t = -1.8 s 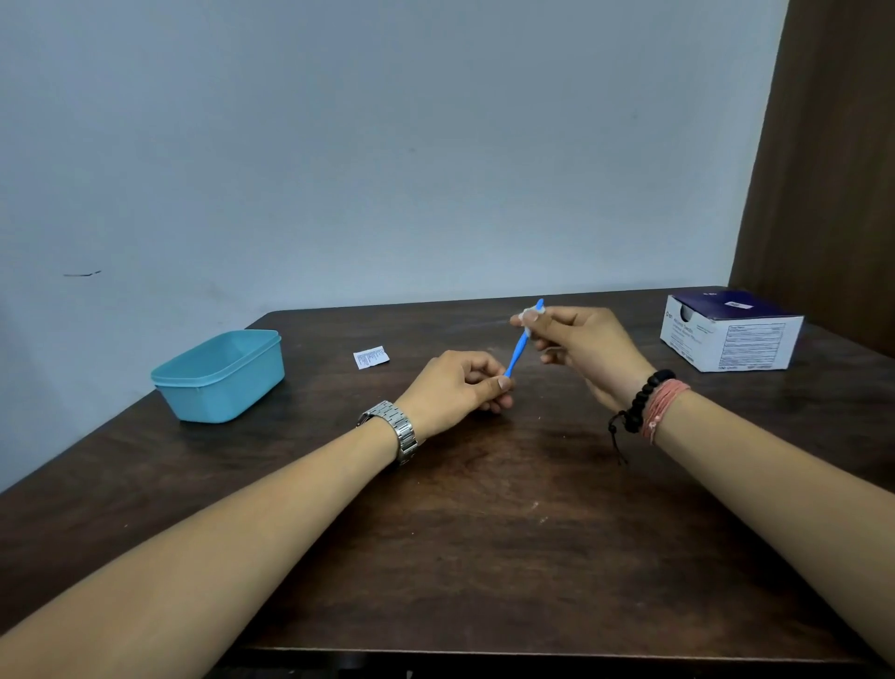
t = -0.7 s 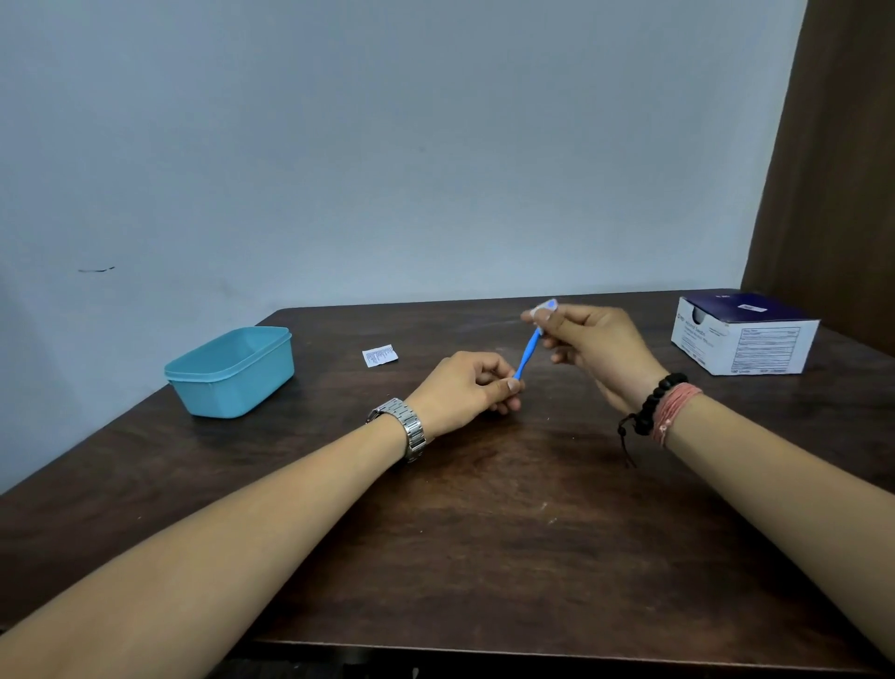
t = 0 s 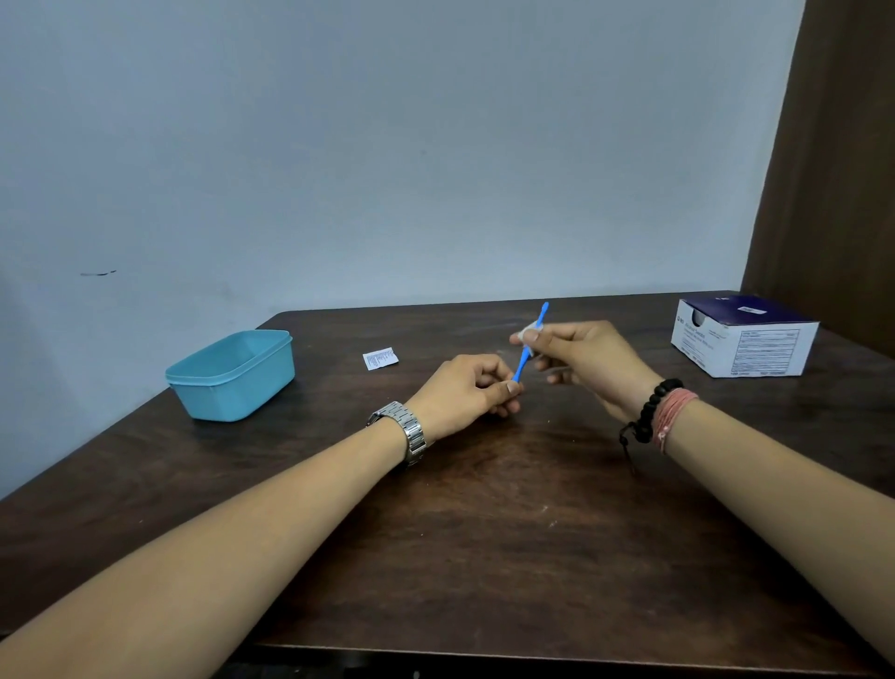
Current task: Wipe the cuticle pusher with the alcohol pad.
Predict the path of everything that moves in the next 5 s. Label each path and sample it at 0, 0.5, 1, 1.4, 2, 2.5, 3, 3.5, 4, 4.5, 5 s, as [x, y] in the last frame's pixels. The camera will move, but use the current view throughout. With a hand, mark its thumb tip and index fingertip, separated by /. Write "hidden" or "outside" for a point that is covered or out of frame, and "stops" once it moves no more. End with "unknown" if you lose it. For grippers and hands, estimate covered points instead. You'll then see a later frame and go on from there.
blue cuticle pusher: [530, 346] [535, 344] [528, 345] [529, 322] [498, 357] [484, 337] [459, 322] [482, 337] [461, 319] [499, 363] [533, 347]
white alcohol pad: [527, 333] [553, 297] [525, 335] [523, 326] [495, 364] [497, 368] [514, 354] [501, 365] [502, 383] [498, 372] [544, 306]
left hand: [519, 382]/[517, 391] [519, 382]/[517, 389] [516, 381]/[516, 389] [516, 360]/[514, 366] [495, 330]/[501, 321] [477, 314]/[478, 303] [447, 301]/[450, 287] [471, 323]/[478, 306] [442, 300]/[447, 279] [495, 333]/[505, 307] [519, 384]/[521, 381]
right hand: [525, 331]/[513, 336] [548, 295]/[534, 299] [520, 335]/[508, 342] [515, 335]/[506, 347] [499, 353]/[491, 365] [496, 366]/[492, 370] [517, 355]/[513, 361] [497, 365]/[498, 368] [504, 385]/[503, 392] [493, 371]/[490, 375] [538, 308]/[532, 312]

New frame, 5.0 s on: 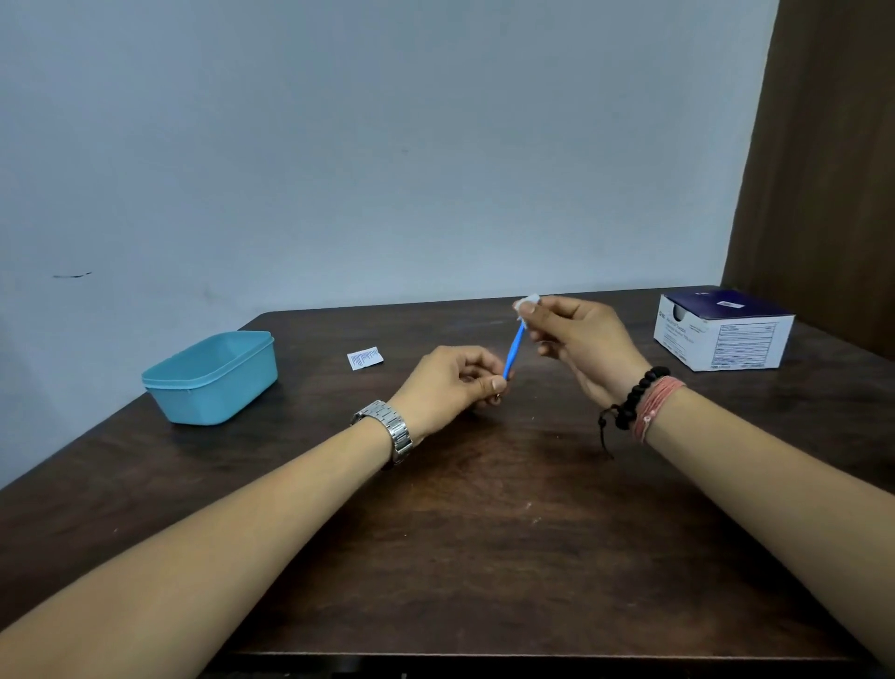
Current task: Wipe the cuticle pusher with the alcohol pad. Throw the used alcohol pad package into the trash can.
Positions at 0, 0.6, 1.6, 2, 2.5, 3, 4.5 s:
white alcohol pad: [526, 304] [527, 300] [509, 328] [502, 343] [493, 335] [502, 332] [510, 328]
small printed alcohol pad wrapper: [365, 358] [365, 358] [365, 358] [368, 356] [422, 324] [510, 336] [507, 333]
left hand: [502, 382]/[504, 379] [490, 379]/[490, 377] [193, 355]/[179, 357] [358, 345]/[364, 330] [420, 326]/[418, 320] [495, 345]/[507, 330] [503, 339]/[498, 336]
right hand: [520, 305]/[514, 309] [524, 300]/[520, 301] [506, 335]/[503, 327] [502, 344]/[499, 337] [498, 333]/[502, 330] [505, 333]/[517, 332] [510, 331]/[508, 323]

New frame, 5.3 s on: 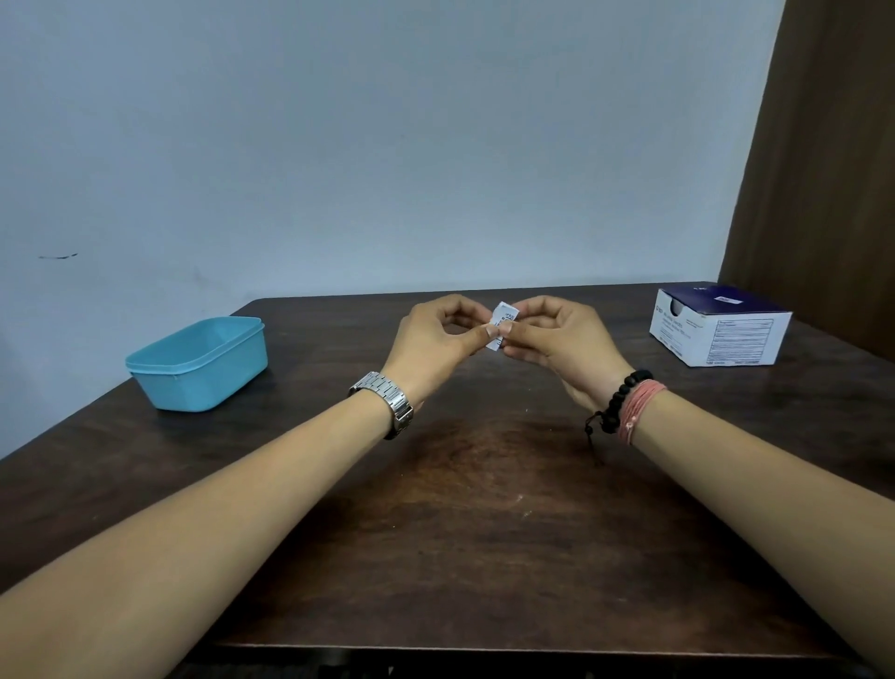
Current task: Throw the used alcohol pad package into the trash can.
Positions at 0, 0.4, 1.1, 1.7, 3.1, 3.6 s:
small printed alcohol pad wrapper: [501, 323] [488, 334] [491, 313] [498, 313] outside hidden

